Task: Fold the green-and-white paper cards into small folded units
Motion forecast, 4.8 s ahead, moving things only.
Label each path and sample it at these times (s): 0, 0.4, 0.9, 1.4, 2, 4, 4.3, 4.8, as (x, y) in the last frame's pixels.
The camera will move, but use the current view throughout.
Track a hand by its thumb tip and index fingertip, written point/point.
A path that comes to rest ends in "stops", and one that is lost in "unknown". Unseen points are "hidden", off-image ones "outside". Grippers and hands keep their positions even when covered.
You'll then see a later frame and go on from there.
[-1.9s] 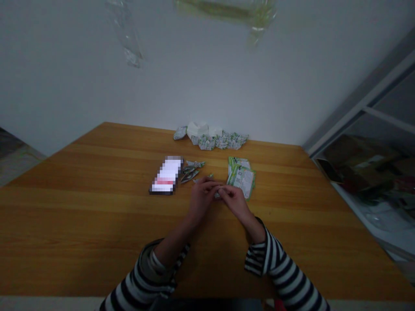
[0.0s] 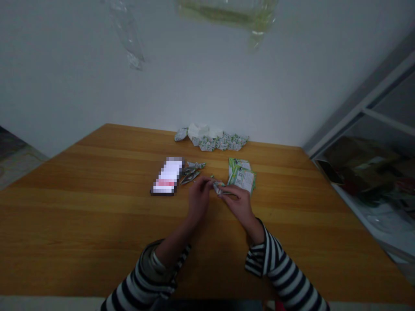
green-and-white folded paper unit: (217, 187) (221, 186) (220, 188) (226, 188) (222, 190) hidden hidden hidden
green-and-white paper card: (244, 180) (244, 180) (244, 180) (244, 180) (244, 180) (236, 199) (228, 192) (224, 201)
left hand: (213, 181)/(215, 183) (217, 182)/(216, 184) (220, 187)/(215, 182) (224, 188)/(226, 184) (222, 189)/(224, 186) (217, 181)/(218, 175) (211, 181)/(211, 175) (221, 189)/(222, 182)
right hand: (220, 195)/(218, 188) (226, 187)/(228, 184) (224, 188)/(226, 184) (232, 183)/(231, 180) (228, 185)/(225, 183) (217, 206)/(214, 193) (241, 190)/(237, 177) (228, 199)/(223, 194)

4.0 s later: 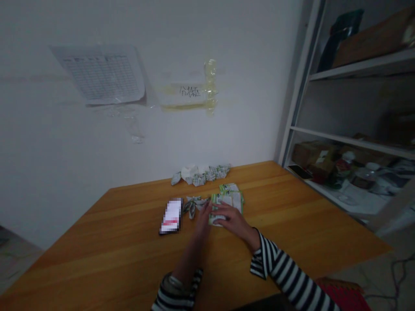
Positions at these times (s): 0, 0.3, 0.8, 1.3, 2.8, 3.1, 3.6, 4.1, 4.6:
green-and-white paper card: (224, 208) (218, 207) (218, 214) (218, 204) (219, 205) (218, 205) (224, 219) (219, 214) (222, 210)
left hand: (211, 204)/(212, 200) (208, 207)/(207, 202) (215, 208)/(215, 204) (209, 202)/(213, 201) (213, 203)/(217, 203) (212, 203)/(215, 204) (221, 211)/(222, 218) (212, 205)/(213, 211) (220, 209)/(222, 213)
right hand: (215, 223)/(210, 213) (230, 204)/(224, 195) (224, 216)/(219, 213) (225, 205)/(224, 210) (225, 205)/(225, 210) (224, 205)/(227, 209) (226, 212)/(226, 215) (225, 209)/(225, 214) (227, 205)/(227, 209)

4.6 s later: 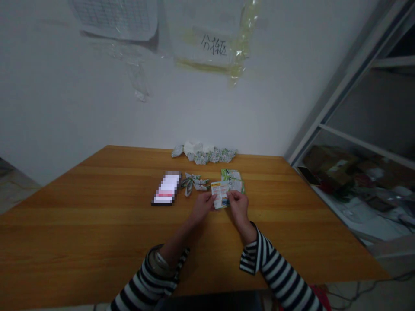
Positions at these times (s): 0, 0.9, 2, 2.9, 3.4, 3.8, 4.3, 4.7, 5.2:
green-and-white paper card: (220, 195) (212, 195) (220, 188) (224, 199) (222, 198) (221, 195) (221, 195) (219, 194) (221, 201)
left hand: (220, 195)/(220, 199) (213, 193)/(212, 189) (216, 190)/(214, 190) (222, 196)/(217, 198) (219, 192)/(210, 188) (219, 192)/(216, 193) (223, 193)/(222, 194) (220, 190)/(221, 195) (222, 196)/(218, 205)
right hand: (227, 193)/(226, 196) (222, 200)/(217, 188) (224, 193)/(226, 199) (224, 194)/(222, 198) (225, 193)/(222, 198) (225, 193)/(222, 194) (226, 191)/(223, 192) unknown

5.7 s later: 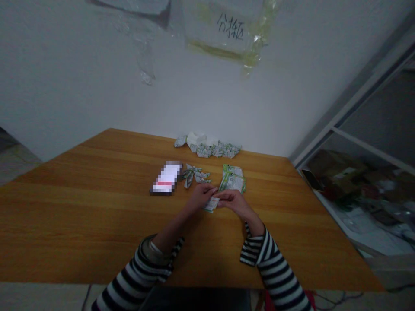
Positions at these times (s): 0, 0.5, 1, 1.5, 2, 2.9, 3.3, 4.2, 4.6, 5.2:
green-and-white paper card: (212, 203) (216, 198) (220, 193) (219, 194) (218, 194) (217, 193) (215, 194) (216, 194) (220, 188) (220, 189)
left hand: (216, 190)/(216, 195) (218, 187)/(218, 192) (221, 191)/(220, 192) (220, 188)/(216, 195) (219, 189)/(216, 194) (217, 190)/(213, 193) (214, 191)/(212, 194) (215, 187)/(215, 190) (220, 189)/(222, 184) (217, 187)/(217, 189)
right hand: (217, 205)/(214, 197) (221, 196)/(221, 197) (224, 190)/(225, 188) (223, 191)/(223, 191) (223, 189)/(224, 191) (222, 190)/(222, 192) (221, 189)/(222, 195) (216, 193)/(216, 196) (220, 194)/(216, 193) (219, 192)/(218, 192)

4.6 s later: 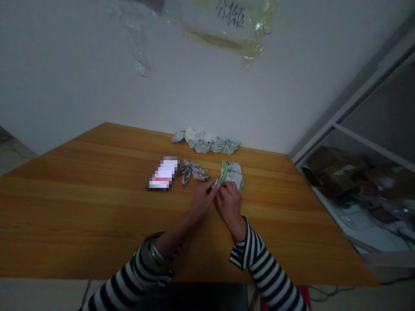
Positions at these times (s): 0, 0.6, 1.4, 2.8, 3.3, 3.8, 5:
left hand: (217, 185)/(220, 180) (215, 183)/(215, 186) (216, 184)/(217, 179) (214, 182)/(212, 189) (212, 178)/(214, 185) (212, 180)/(213, 183) (212, 184)/(215, 183)
right hand: (218, 191)/(213, 190) (216, 189)/(216, 189) (220, 184)/(222, 180) (217, 185)/(219, 182) (219, 188)/(216, 180) (215, 195)/(211, 180) (216, 188)/(215, 191)

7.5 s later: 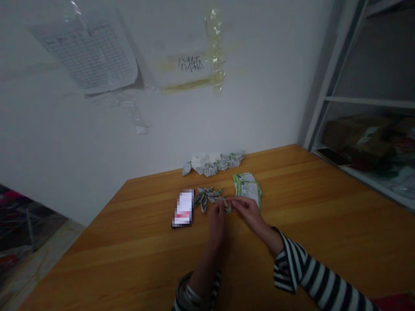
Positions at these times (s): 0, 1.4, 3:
left hand: (224, 200)/(229, 204) (229, 206)/(231, 208) (225, 202)/(226, 198)
right hand: (232, 203)/(227, 200) (240, 205)/(231, 197) (238, 201)/(236, 197)

